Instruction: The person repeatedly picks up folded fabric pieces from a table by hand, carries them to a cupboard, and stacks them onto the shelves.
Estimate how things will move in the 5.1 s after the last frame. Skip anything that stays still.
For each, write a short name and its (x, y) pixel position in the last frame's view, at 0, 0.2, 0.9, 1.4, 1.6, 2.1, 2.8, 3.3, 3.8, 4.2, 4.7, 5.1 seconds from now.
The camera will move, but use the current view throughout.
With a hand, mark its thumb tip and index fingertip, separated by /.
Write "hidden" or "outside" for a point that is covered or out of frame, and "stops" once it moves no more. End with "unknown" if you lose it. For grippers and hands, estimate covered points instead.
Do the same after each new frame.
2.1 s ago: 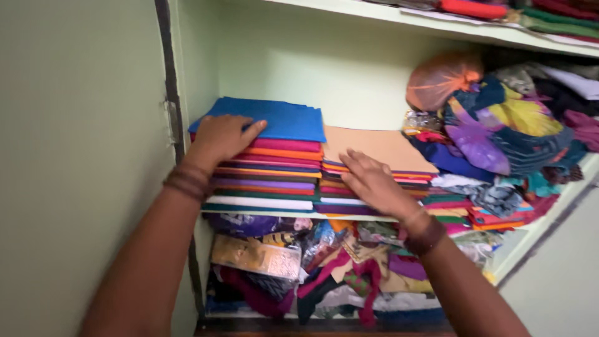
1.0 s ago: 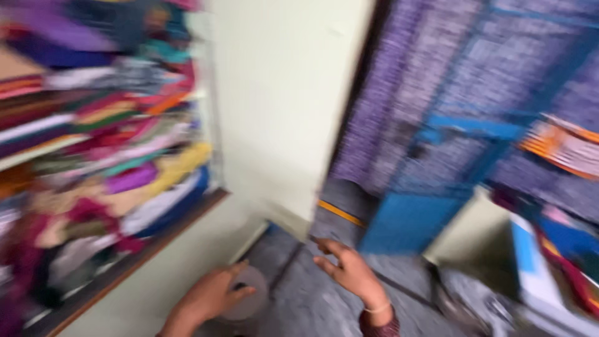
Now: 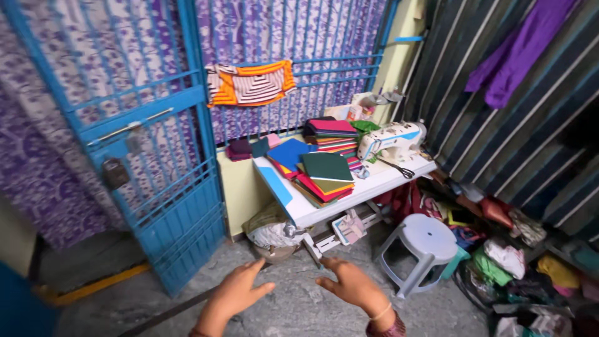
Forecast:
folded pink and charcoal fabric bundle: (333, 126) (333, 126) (333, 126) (333, 126) (333, 126) (333, 126) (328, 121) (330, 118) (335, 124) (342, 121) (360, 119) (382, 134)
left hand: (271, 287)/(261, 259) (302, 260)/(293, 235) (335, 197)/(327, 183) (336, 165)/(330, 157) (330, 154)/(326, 149) (329, 133)/(328, 131) (332, 137)/(330, 134) (326, 129)/(328, 125) (324, 127)/(329, 122) (322, 131)/(325, 120) (324, 118)/(341, 121) (358, 133)/(365, 133)
right hand: (319, 282)/(321, 261) (337, 256)/(341, 240) (357, 188)/(359, 179) (360, 163)/(364, 157) (353, 157)/(356, 152) (346, 155)/(349, 149) (349, 168)/(351, 164) (346, 161)/(349, 163) (368, 135)/(349, 140) (356, 135)/(356, 130) (380, 130)/(381, 124) (408, 143)/(407, 138)

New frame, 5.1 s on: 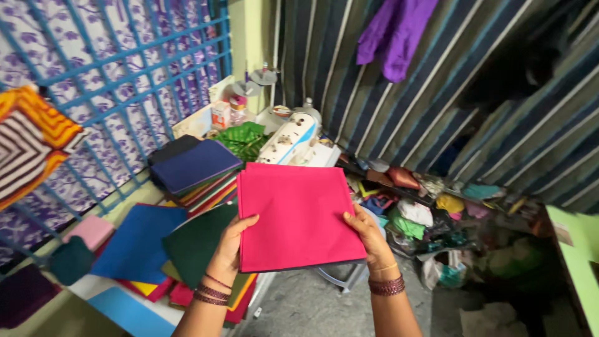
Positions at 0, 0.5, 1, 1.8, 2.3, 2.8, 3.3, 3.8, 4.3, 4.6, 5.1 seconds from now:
folded pink and charcoal fabric bundle: (299, 217) (387, 236) (466, 303) outside outside outside hidden hidden hidden hidden hidden
left hand: (256, 218)/(267, 207) (366, 255)/(358, 230) (438, 280)/(445, 277) outside outside outside unknown
right hand: (343, 216)/(335, 200) (399, 266)/(397, 250) (476, 329)/(481, 311) outside outside unknown

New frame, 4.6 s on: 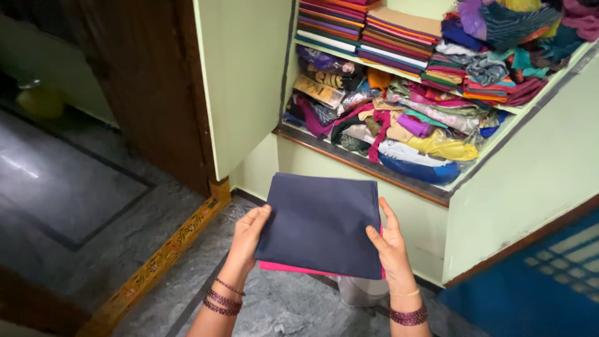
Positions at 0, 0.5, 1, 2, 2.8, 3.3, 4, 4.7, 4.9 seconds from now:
folded pink and charcoal fabric bundle: (322, 226) (317, 200) (340, 127) (364, 91) (369, 84) (370, 81) (399, 73) (426, 39) (426, 37)
left hand: (263, 208)/(272, 217) (275, 188)/(276, 189) (302, 123)/(303, 119) (330, 82)/(333, 86) (340, 75)/(345, 76) (345, 71)/(342, 72) (377, 63)/(378, 50) (409, 16)/(398, 1) (406, 21)/(403, 2)
right hand: (367, 229)/(379, 199) (360, 202)/(364, 187) (379, 138)/(390, 121) (399, 90)/(403, 89) (409, 74)/(412, 76) (410, 67)/(416, 65) (437, 77)/(447, 62) (455, 46)/(455, 43) (457, 41)/(457, 37)

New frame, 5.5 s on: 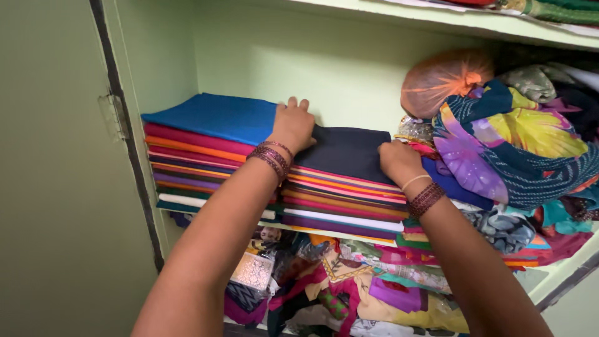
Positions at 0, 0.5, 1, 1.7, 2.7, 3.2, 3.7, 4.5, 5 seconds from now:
folded pink and charcoal fabric bundle: (343, 151) (345, 148) (340, 149) (343, 144) (339, 140) (334, 143) (338, 141) (294, 135) (294, 135)
left hand: (311, 143)/(304, 125) (322, 146)/(313, 132) (323, 146)/(314, 129) (325, 139)/(314, 126) (294, 145)/(293, 129) (298, 147)/(298, 132) (297, 146)/(302, 134) (281, 145)/(284, 128) (296, 321)/(298, 279)
right hand: (387, 154)/(383, 155) (357, 155)/(367, 147) (334, 148)/(348, 133) (354, 151)/(375, 154) (310, 152)/(319, 136) (346, 153)/(365, 141) (319, 151)/(327, 140) (335, 211)/(351, 184) outside

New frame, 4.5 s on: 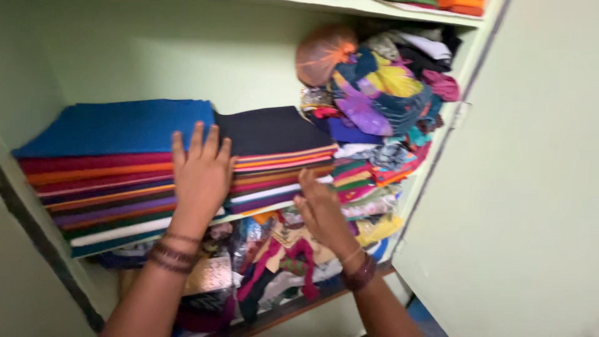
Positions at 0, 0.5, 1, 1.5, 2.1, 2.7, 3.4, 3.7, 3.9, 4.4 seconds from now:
left hand: (231, 157)/(226, 140) (289, 311)/(274, 277) outside outside outside unknown
right hand: (299, 201)/(305, 174) outside outside unknown

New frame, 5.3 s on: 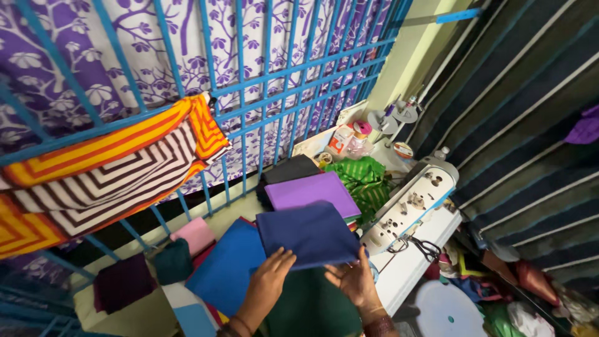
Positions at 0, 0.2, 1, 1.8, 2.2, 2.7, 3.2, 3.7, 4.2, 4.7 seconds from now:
folded navy blue fabric: (308, 235) (302, 246) (327, 279) outside outside hidden hidden hidden hidden hidden
left hand: (282, 269)/(291, 255) (280, 287)/(285, 273) (291, 296)/(287, 272) outside outside unknown
right hand: (361, 249)/(338, 252) (342, 259)/(338, 251) (377, 302)/(376, 282) outside outside unknown

